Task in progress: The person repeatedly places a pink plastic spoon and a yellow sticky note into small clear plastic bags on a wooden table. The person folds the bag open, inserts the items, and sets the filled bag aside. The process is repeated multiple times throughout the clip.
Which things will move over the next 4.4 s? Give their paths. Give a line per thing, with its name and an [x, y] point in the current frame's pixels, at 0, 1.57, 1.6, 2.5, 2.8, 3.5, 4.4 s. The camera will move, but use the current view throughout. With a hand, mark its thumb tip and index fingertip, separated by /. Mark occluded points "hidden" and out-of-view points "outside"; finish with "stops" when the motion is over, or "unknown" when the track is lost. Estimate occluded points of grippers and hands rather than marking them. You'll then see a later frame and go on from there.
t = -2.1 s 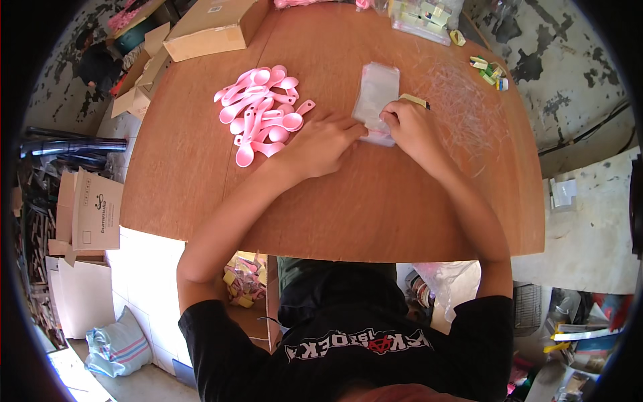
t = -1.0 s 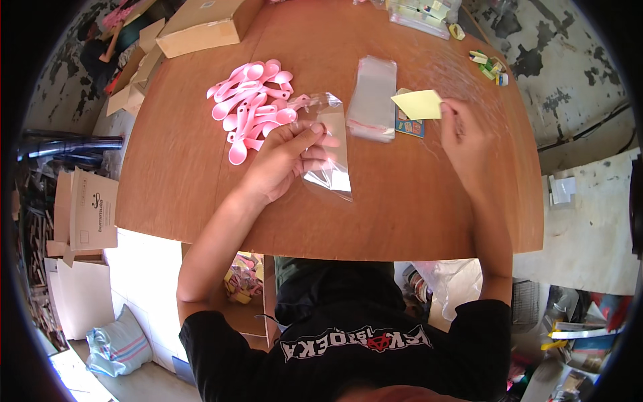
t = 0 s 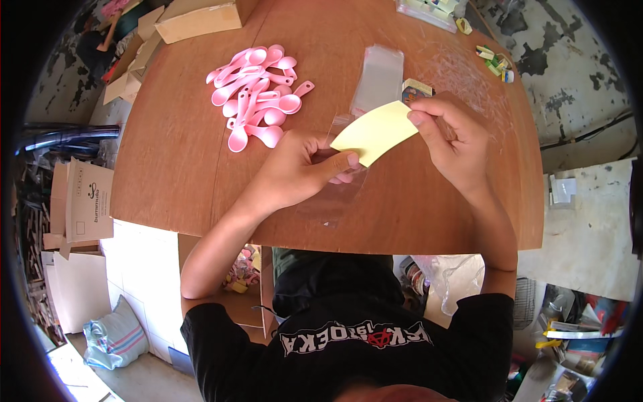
clear plastic bag: [337, 181] [326, 184] [329, 183] [344, 186] [339, 193] [356, 200] [293, 194]
yellow-backed printed card: [375, 134] [388, 123] [393, 121] [396, 130] [385, 158] [359, 202] [290, 223]
left hand: [356, 160]/[359, 158] [325, 163]/[313, 125] [326, 165]/[315, 128] [336, 170]/[328, 134] [351, 181]/[347, 145] [353, 202]/[357, 180] [299, 209]/[287, 185]
right hand: [419, 110]/[417, 104] [425, 121]/[420, 118] [430, 120]/[425, 116] [445, 127]/[441, 119] [424, 143]/[422, 135] [385, 186]/[381, 178] [289, 106]/[288, 94]

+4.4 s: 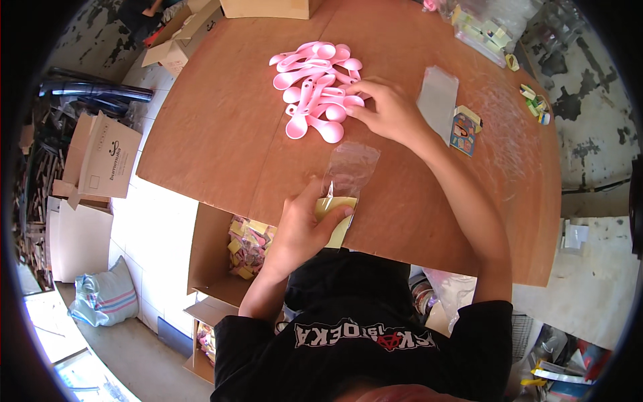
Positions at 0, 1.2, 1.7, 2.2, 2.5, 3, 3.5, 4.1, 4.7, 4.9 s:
clear plastic bag: [344, 191] [386, 190] [389, 192] [391, 198] [395, 196] [394, 194] [406, 201] [412, 214] [409, 208] [405, 193]
yellow-backed printed card: [336, 219] [377, 215] [378, 217] [384, 219] [382, 218] [386, 209] [394, 222] [401, 233] [400, 237] [397, 220]
pink plastic spoon: [344, 100] [430, 136] [434, 141] [448, 134] [441, 138] [424, 160] [416, 192] [414, 215] [404, 206] [401, 190]
left hand: [347, 207]/[340, 182] [394, 207]/[390, 172] [394, 210]/[393, 173] [393, 189]/[395, 183] [393, 188]/[394, 183] [399, 187]/[397, 167] [404, 187]/[409, 165] [401, 206]/[412, 178] [394, 197]/[394, 162] [392, 182]/[390, 148]
right hand: [352, 107]/[352, 96] [427, 140]/[421, 134] [434, 140]/[424, 137] [444, 137]/[438, 133] [436, 144]/[430, 140] [425, 160]/[420, 153] [432, 178]/[439, 165] [432, 194]/[437, 185] [532, 183]/[532, 177] [511, 140]/[508, 133]

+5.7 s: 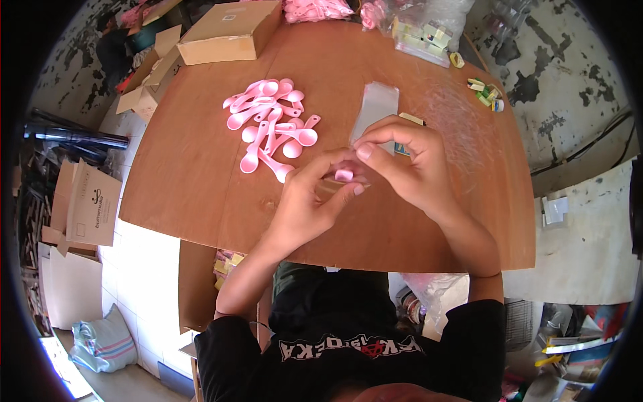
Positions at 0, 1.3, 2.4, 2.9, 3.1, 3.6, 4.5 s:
clear plastic bag: [346, 177] [343, 222] [350, 183] [347, 206] [302, 247] [253, 233] [341, 201]
yellow-backed printed card: [340, 184] [343, 230] [345, 180] [342, 203] [297, 247] [248, 235] [335, 204]
pink plastic spoon: [344, 176] hidden [347, 189] [347, 209] [300, 259] [252, 247] hidden
left hand: [359, 191]/[349, 147] [324, 193]/[337, 187] [338, 200]/[325, 163] [325, 212]/[310, 180] [266, 254]/[257, 217] [226, 252]/[209, 230] [313, 224]/[317, 217]
right hand: [364, 151]/[361, 141] [378, 195]/[366, 194] [386, 177]/[373, 178] [370, 189]/[361, 182] [389, 176]/[382, 168] [347, 171]/[340, 164] [366, 192]/[365, 172]

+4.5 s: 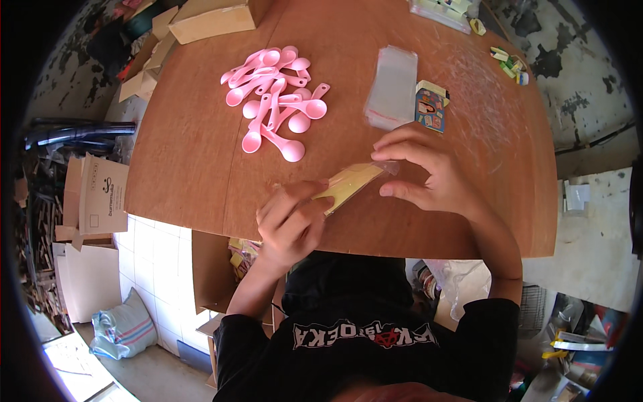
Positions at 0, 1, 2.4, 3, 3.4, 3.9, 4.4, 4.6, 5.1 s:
clear plastic bag: [354, 184] [372, 173] [362, 194] hidden hidden hidden hidden hidden hidden
yellow-backed printed card: [347, 187] [372, 191] [362, 202] hidden hidden hidden hidden hidden hidden
clear plastic bag: hidden hidden hidden [388, 86] [388, 87] [393, 88] [391, 89] [391, 88] [359, 104]
left hand: [323, 208]/[327, 202] [360, 155]/[363, 145] [341, 191]/[343, 171] [277, 278]/[277, 263] [343, 224]/[354, 208] [367, 127]/[375, 112] [366, 117]/[375, 102] [366, 116]/[372, 103] [369, 104]/[372, 98]
right hand: [383, 174]/[382, 150] [421, 121]/[397, 114] [383, 193]/[380, 170] [391, 109]/[396, 104] [394, 110]/[398, 109] [410, 93]/[415, 95] [404, 97]/[409, 98] [413, 90]/[420, 92] [436, 126]/[434, 116]

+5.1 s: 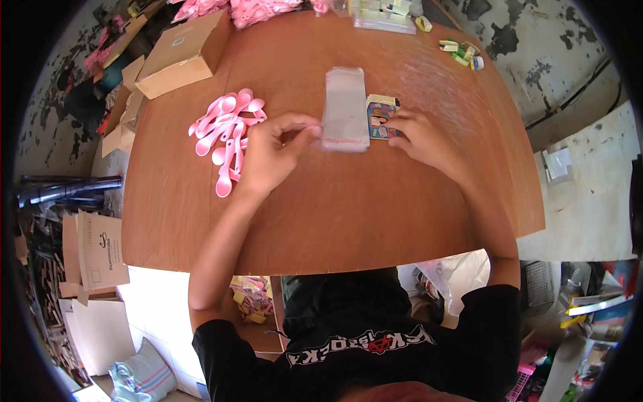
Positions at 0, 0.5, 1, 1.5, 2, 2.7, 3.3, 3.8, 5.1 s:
clear plastic bag: [309, 136] [299, 143] [321, 173] [318, 139] [310, 169] [304, 171] [310, 182] [314, 197] [303, 167]
yellow-backed printed card: [382, 121] [388, 113] [351, 126] [322, 171] [318, 106] [324, 116] [303, 173] [298, 215] [280, 197]
pink plastic spoon: [256, 147] [256, 147] [256, 147] [256, 147] [256, 147] [256, 147] [256, 147] [256, 147] [340, 86]
left hand: [318, 134]/[320, 127] [293, 131]/[298, 129] [323, 159]/[326, 158] [300, 136]/[295, 117] [308, 146]/[300, 119] [311, 150]/[303, 121] [319, 158]/[321, 138] [333, 169]/[327, 139] [320, 162]/[313, 127]
right hand: [392, 136]/[389, 128] [405, 122]/[405, 117] [394, 110]/[392, 108] [358, 133]/[347, 143] [367, 95]/[359, 98] [369, 95]/[367, 97] [332, 145]/[328, 143] [336, 180]/[328, 173] [353, 87]/[356, 50]

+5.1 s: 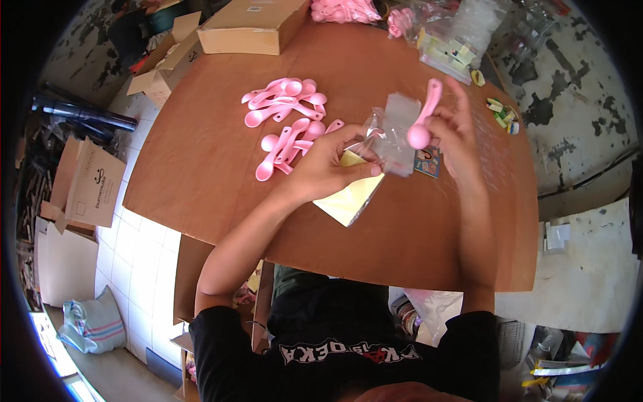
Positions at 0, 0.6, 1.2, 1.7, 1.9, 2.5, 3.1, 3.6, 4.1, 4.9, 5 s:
clear plastic bag: [359, 173] [361, 177] [361, 172] [415, 144] [422, 136] [369, 205] [367, 203] [373, 190] [379, 176] [379, 161] [381, 161]
yellow-backed printed card: [349, 193] [349, 196] [350, 196] [408, 149] [395, 169] [357, 224] [353, 223] [360, 212] [367, 200] [374, 187] [375, 189]
pink plastic spoon: [425, 116] [409, 128] [397, 138] [443, 147] [432, 132] [384, 190] [381, 194] [372, 182] [376, 178] [375, 152] [375, 150]
left hand: [378, 174]/[379, 141] [379, 182]/[380, 143] [377, 181]/[376, 135] [383, 190]/[377, 128] [376, 178]/[369, 123] [372, 174]/[384, 156] [365, 181]/[383, 162] [366, 165]/[376, 138] [376, 162]/[379, 135] [372, 157]/[376, 145] [373, 157]/[376, 143]
right hand: [424, 118]/[433, 87] [411, 126]/[416, 108] [396, 135]/[410, 103] [438, 139]/[433, 127] [432, 141]/[426, 127] [396, 155]/[396, 147] [398, 157]/[407, 158] [513, 135]/[509, 132] [419, 174]/[416, 157] [400, 157]/[396, 146] [400, 156]/[396, 146]

